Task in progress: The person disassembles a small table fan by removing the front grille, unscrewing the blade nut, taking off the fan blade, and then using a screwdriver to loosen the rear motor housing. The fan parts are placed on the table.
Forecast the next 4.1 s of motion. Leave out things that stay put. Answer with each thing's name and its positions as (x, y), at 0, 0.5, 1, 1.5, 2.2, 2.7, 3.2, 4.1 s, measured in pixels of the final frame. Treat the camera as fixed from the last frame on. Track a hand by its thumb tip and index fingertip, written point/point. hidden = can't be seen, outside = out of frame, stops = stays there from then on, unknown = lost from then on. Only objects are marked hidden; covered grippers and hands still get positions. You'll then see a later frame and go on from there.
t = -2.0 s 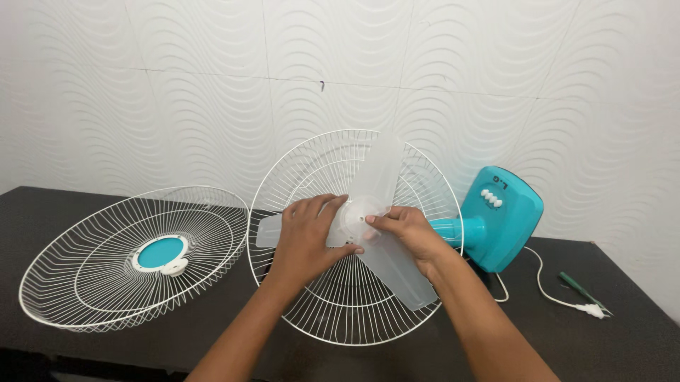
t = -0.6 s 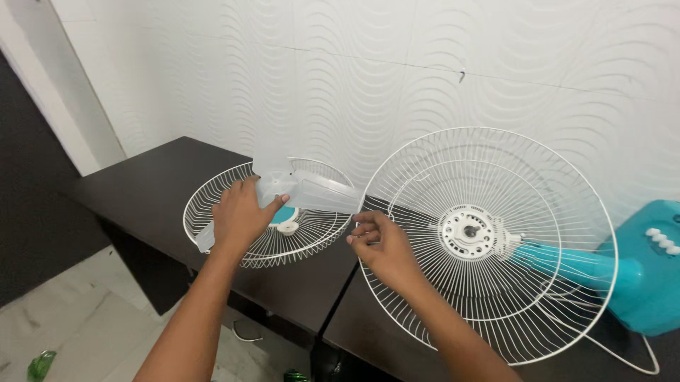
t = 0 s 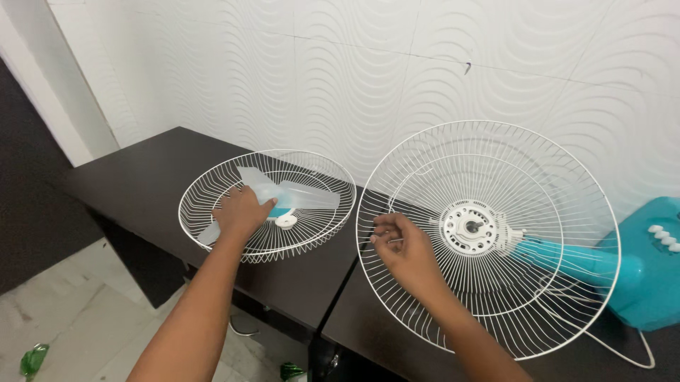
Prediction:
left hand: (275, 203)/(248, 198) (364, 198)/(351, 164) (471, 250)/(472, 212) (467, 247)/(457, 224) (459, 265)/(459, 213) (460, 268)/(460, 214) (463, 260)/(457, 210) (461, 264)/(456, 216)
right hand: (373, 239)/(375, 223) (483, 243)/(497, 236) (479, 248)/(491, 231) (482, 242)/(491, 232) (454, 237)/(479, 224) (457, 242)/(469, 221) (475, 246)/(458, 223) (457, 243)/(476, 223)

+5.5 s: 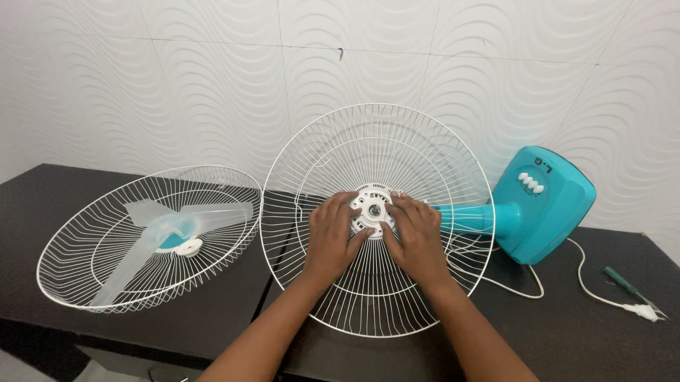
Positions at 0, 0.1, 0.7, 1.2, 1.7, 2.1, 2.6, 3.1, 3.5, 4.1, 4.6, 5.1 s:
left hand: (375, 231)/(357, 212) (375, 232)/(357, 212) (370, 234)/(360, 218) (362, 222)/(356, 206) (345, 225)/(351, 193) (349, 224)/(354, 195) (354, 228)/(356, 197) (380, 226)/(383, 194) (378, 223)/(380, 196) (381, 227)/(378, 197) (388, 230)/(366, 197) (367, 242)/(359, 195)
right hand: (382, 227)/(387, 207) (383, 227)/(386, 205) (390, 217)/(393, 200) (380, 213)/(388, 197) (358, 221)/(369, 197) (370, 231)/(358, 205) (380, 228)/(368, 197) (385, 226)/(393, 199) (385, 225)/(394, 199) (384, 221)/(391, 205) (389, 212)/(398, 198) (374, 221)/(391, 200)

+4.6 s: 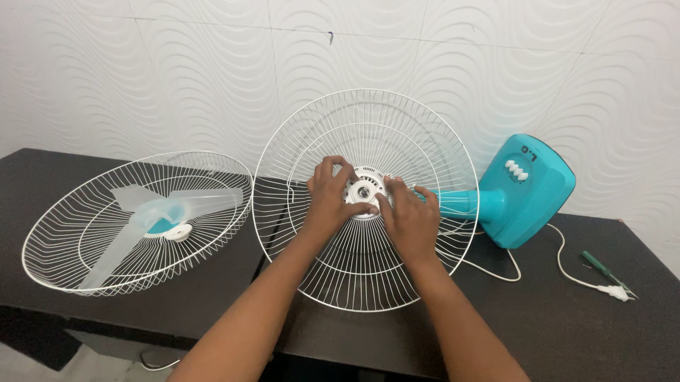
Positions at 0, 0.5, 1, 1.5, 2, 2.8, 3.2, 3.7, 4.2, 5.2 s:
left hand: (378, 213)/(356, 180) (356, 224)/(349, 177) (353, 226)/(342, 180) (354, 227)/(343, 181) (354, 226)/(343, 181) (349, 228)/(338, 175) (354, 225)/(343, 177) (348, 198)/(343, 184) (354, 204)/(348, 182) (353, 207)/(348, 195)
right hand: (379, 195)/(389, 180) (364, 203)/(381, 182) (355, 204)/(374, 183) (365, 208)/(362, 180) (358, 204)/(359, 175) (344, 193)/(367, 178) (357, 202)/(353, 177) (357, 210)/(375, 183) (363, 206)/(390, 177) (375, 201)/(390, 184)

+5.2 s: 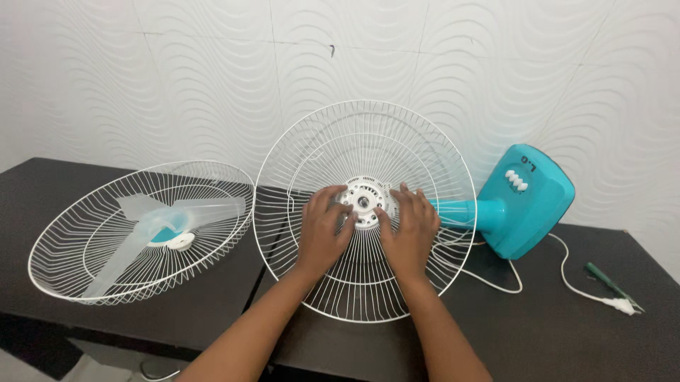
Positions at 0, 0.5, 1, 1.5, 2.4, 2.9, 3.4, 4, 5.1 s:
white wire rear grille with perforated hub: (363, 203) (363, 203) (363, 203) (363, 203) (363, 203) (363, 203) (360, 206) (362, 222) (364, 222)
white plastic grille lock nut: (363, 202) (362, 202) (363, 203) (364, 203) (364, 204) (362, 203) (364, 204) (368, 220) (369, 218)
left hand: (355, 218)/(350, 206) (357, 218)/(375, 171) (367, 221)/(359, 186) (383, 214)/(361, 189) (380, 207)/(366, 178) (351, 220)/(348, 188) (280, 230)/(277, 200) (312, 237)/(321, 206) (366, 259)/(357, 194)
right hand: (378, 212)/(392, 195) (383, 210)/(392, 193) (382, 212)/(391, 195) (387, 211)/(391, 195) (387, 212)/(391, 196) (367, 217)/(381, 199) (356, 219)/(375, 196) (363, 237)/(379, 214) (373, 232)/(364, 206)

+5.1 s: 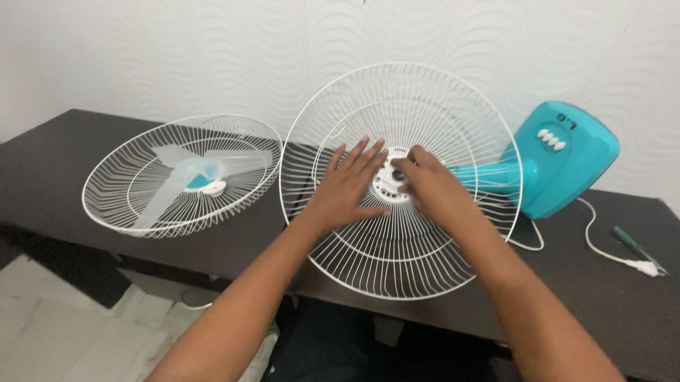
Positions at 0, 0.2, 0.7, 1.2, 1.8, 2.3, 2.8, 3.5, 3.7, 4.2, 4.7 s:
left hand: (393, 216)/(387, 149) (394, 216)/(392, 149) (393, 219)/(390, 153) (392, 221)/(390, 156) (393, 221)/(389, 153) (394, 223)/(391, 155) (394, 223)/(392, 155) (389, 215)/(393, 153) (392, 212)/(399, 157) (404, 212)/(415, 170) (401, 213)/(413, 170)
right hand: (402, 189)/(393, 162) (413, 183)/(397, 163) (386, 190)/(403, 165) (404, 198)/(383, 179) (382, 184)/(402, 167) (402, 198)/(386, 175) (407, 195)/(395, 168) (388, 192)/(395, 167) (400, 200)/(391, 174) (402, 200)/(418, 169) (404, 198)/(417, 168)

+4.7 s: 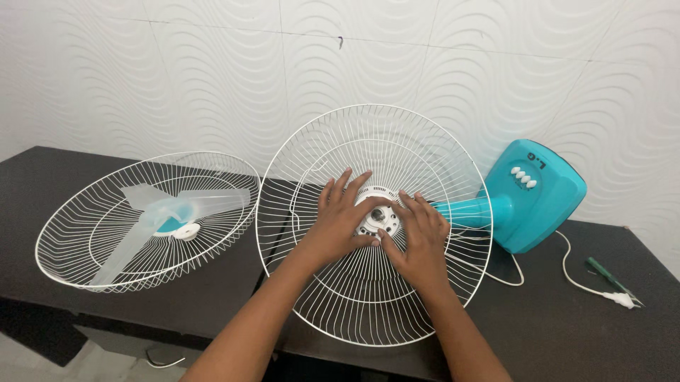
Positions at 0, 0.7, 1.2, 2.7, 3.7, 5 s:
translucent three-blade fan propeller: (167, 214) (167, 214) (167, 214) (167, 214) (167, 214) (103, 136)
white wire rear grille with perforated hub: (376, 216) (378, 219) (369, 234) (363, 235) (350, 223) (290, 213)
white plastic grille lock nut: (377, 214) (378, 217) (370, 232) (362, 231) (177, 216) (86, 132)
left hand: (378, 248)/(388, 205) (381, 252)/(370, 205) (372, 258)/(355, 234) (366, 249)/(366, 210) (201, 225)/(178, 220) (124, 156)/(85, 137)
right hand: (380, 234)/(391, 204) (392, 228)/(398, 210) (385, 232)/(389, 222) (446, 226)/(474, 204) (449, 214)/(444, 204) (395, 202)/(387, 188)

